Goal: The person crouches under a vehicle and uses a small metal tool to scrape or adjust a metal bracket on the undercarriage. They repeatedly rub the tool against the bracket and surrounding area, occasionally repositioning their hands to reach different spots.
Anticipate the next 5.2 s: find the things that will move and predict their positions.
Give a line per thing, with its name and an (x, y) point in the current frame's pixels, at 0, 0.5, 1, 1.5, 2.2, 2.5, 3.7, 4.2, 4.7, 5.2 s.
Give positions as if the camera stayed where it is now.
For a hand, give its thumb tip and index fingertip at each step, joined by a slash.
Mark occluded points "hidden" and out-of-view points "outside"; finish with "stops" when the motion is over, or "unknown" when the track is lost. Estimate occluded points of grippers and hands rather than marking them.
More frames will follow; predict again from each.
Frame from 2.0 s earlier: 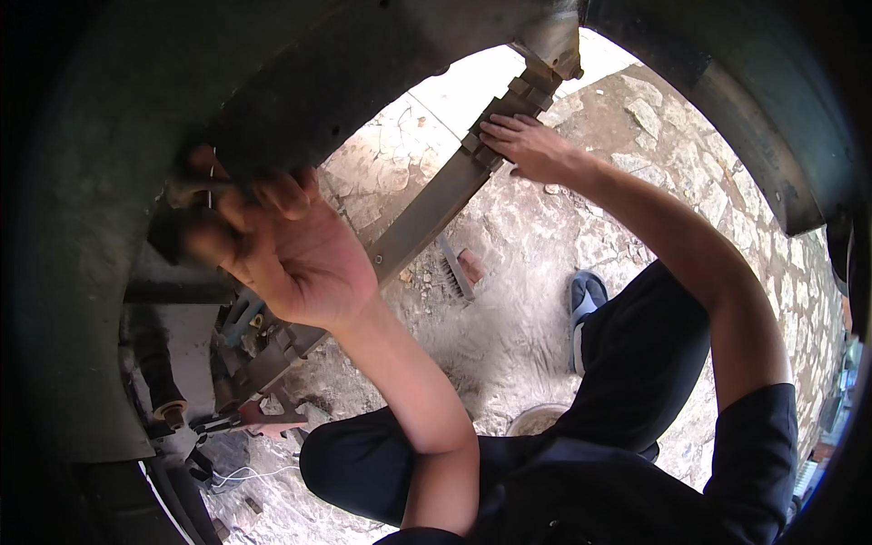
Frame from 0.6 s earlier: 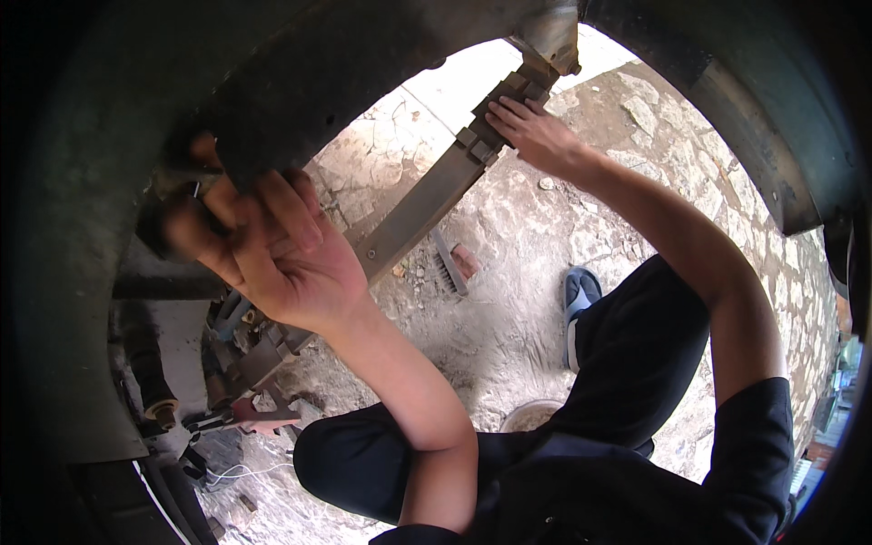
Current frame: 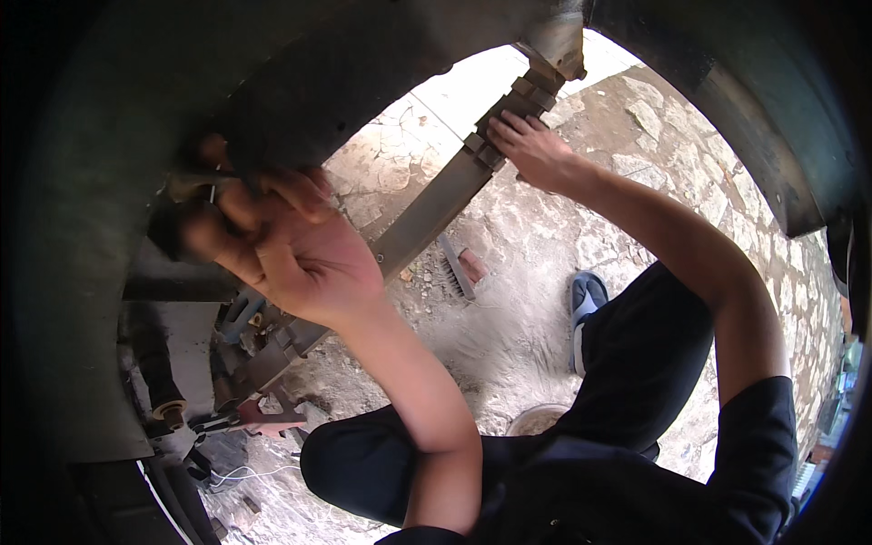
small metal tool with thin pin: (213, 188) (207, 184) (210, 182) (201, 192) (201, 190) (203, 192) (199, 189) stops
left hand: (278, 223)/(184, 213) (274, 230)/(177, 193) (273, 224)/(178, 195) (262, 230)/(170, 185) (225, 209)/(169, 183) (232, 204)/(175, 184) (256, 223)/(180, 188) stops
right hand: (521, 172)/(491, 125) (523, 165)/(491, 118) (519, 173)/(488, 127) (525, 154)/(497, 116) unknown

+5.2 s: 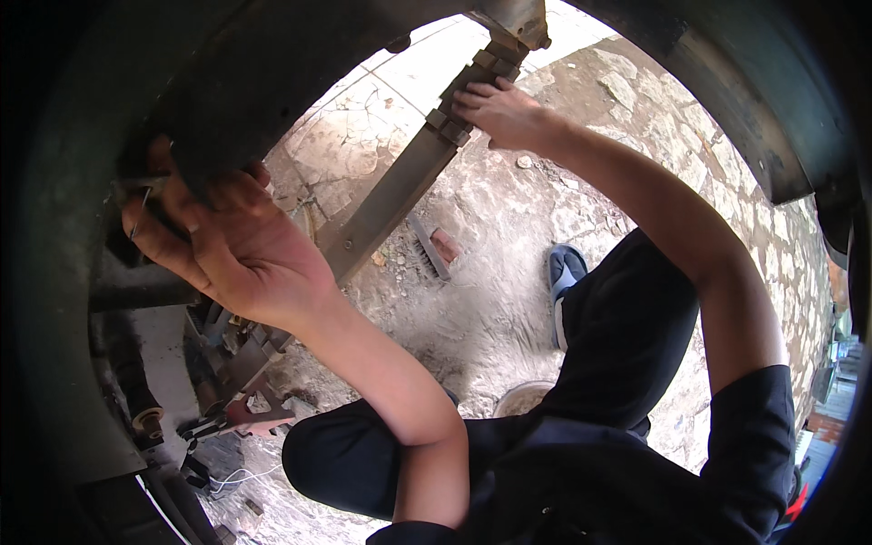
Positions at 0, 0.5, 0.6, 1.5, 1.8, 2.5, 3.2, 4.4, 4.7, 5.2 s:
small metal tool with thin pin: (144, 202) (145, 201) (143, 203) (138, 209) (143, 207) (148, 207) (169, 192) (161, 188) (173, 186) (177, 182)
left hand: (197, 228)/(128, 195) (199, 227)/(131, 193) (201, 228)/(134, 194) (179, 237)/(129, 202) (179, 234)/(132, 199) (180, 239)/(144, 194) (196, 216)/(149, 180) (182, 211)/(145, 181) (172, 196)/(158, 175) (174, 211)/(161, 175)
right hand: (493, 149)/(455, 107) (488, 151)/(455, 109) (490, 143)/(458, 100) (480, 128)/(452, 100) (479, 125)/(451, 102) (495, 144)/(455, 113) (499, 146)/(461, 111) (495, 136)/(459, 101) (496, 136)/(460, 101) unknown

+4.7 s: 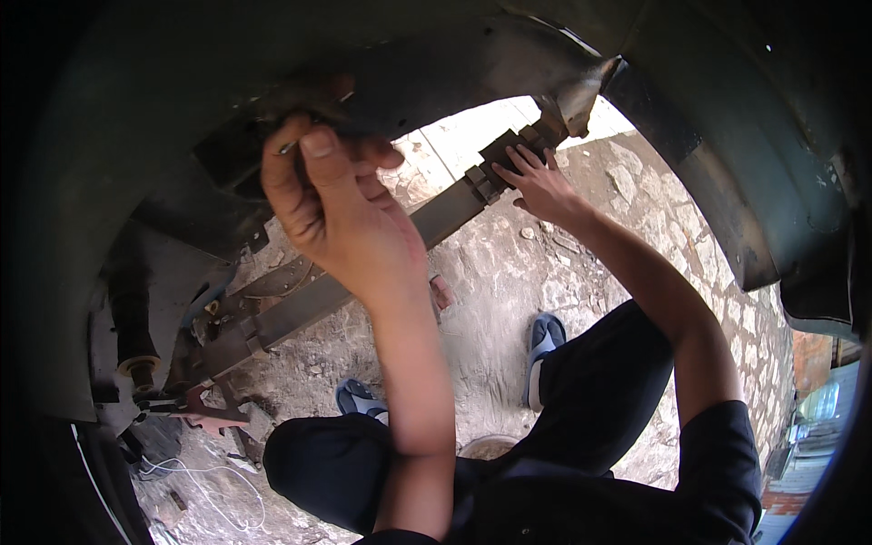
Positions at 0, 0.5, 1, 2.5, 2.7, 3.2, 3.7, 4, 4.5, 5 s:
small metal tool with thin pin: (302, 132) (316, 131) (319, 128) (314, 130) (309, 128) (320, 130) (327, 128) (323, 126) (310, 137) (309, 142)
left hand: (305, 140)/(285, 114) (306, 155)/(290, 116) (315, 148)/(302, 119) (311, 151)/(305, 113) (312, 148)/(301, 116) (319, 143)/(311, 116) (330, 141)/(315, 117) (327, 141)/(315, 111) (304, 166)/(321, 106) (300, 162)/(336, 108)

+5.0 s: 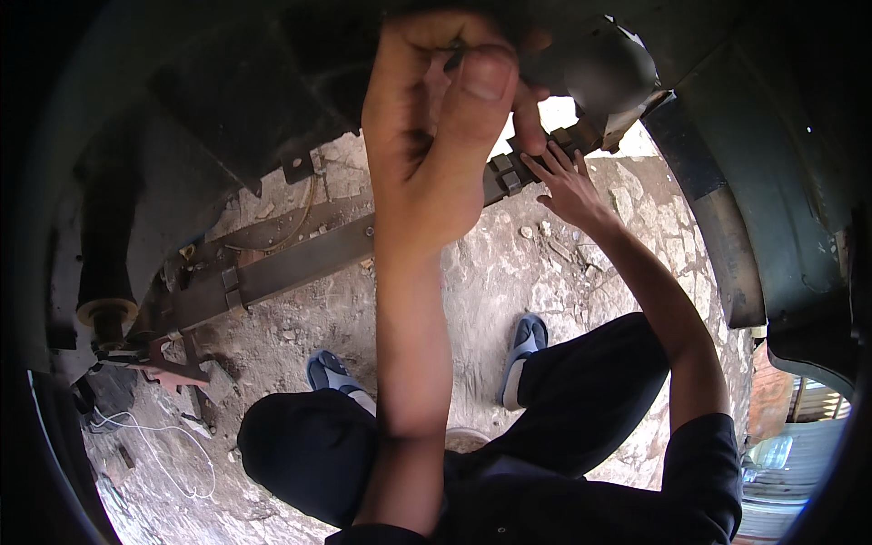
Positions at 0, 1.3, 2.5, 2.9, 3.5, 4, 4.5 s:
small metal tool with thin pin: (455, 57) hidden hidden hidden (442, 33) (439, 35) (423, 32)
left hand: (451, 72)/(491, 38) (372, 42)/outside (411, 144)/outside (338, 84)/outside (312, 98)/(415, 4) (315, 106)/(401, 4) (331, 101)/outside

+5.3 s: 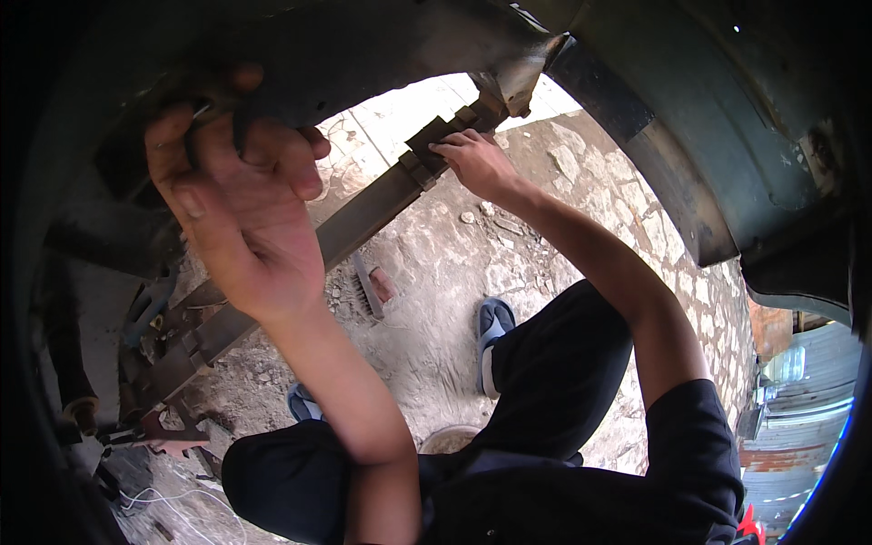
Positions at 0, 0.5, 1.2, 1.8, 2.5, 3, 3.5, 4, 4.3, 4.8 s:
left hand: (157, 199)/(173, 92) (170, 211)/(168, 108) (176, 211)/(174, 109) (163, 190)/(173, 92) (173, 209)/(176, 103) (178, 200)/(180, 94) (178, 204)/(179, 90) (177, 196)/(182, 88) (170, 219)/(164, 106) (172, 222)/(168, 97)
right hand: (450, 160)/(433, 144) (434, 189)/(420, 153) (446, 192)/(427, 156) (451, 198)/(430, 165) (457, 194)/(440, 145) (457, 189)/(448, 136) (457, 169)/(440, 133) (452, 189)/(440, 140) (451, 194)/(436, 145) (447, 188)/(434, 146)

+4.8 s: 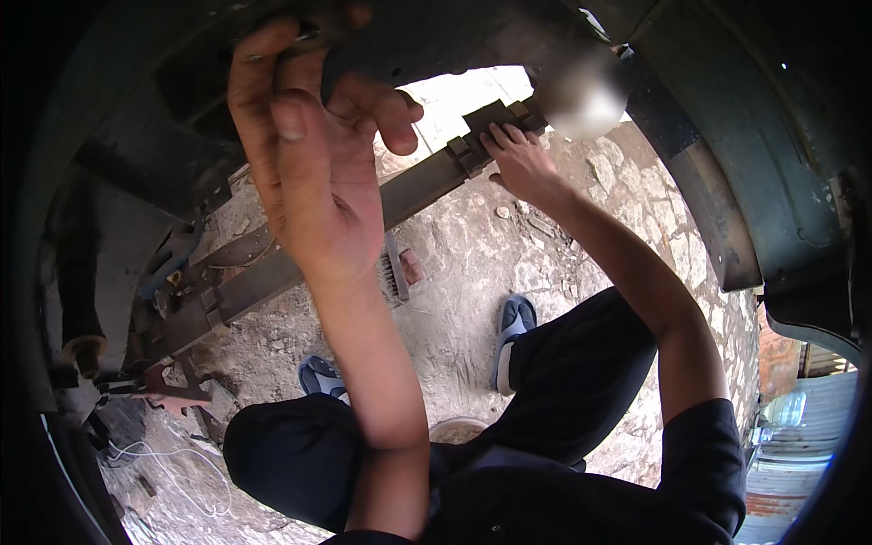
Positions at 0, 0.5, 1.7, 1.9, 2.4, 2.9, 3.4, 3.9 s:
small metal tool with thin pin: (307, 35) (287, 43) (235, 87) (234, 87) (282, 67) (277, 70) (271, 77) (285, 84)
small dark square metal plate: (490, 123) (487, 120) (481, 126) (488, 125) (485, 129) (476, 134) (485, 125) (483, 129)
left hand: (234, 156)/(250, 28) (245, 136)/(252, 26) (198, 186)/(210, 74) (211, 169)/(216, 75) (267, 151)/(280, 53) (258, 154)/(275, 62) (247, 160)/(254, 62) (266, 150)/(298, 81)

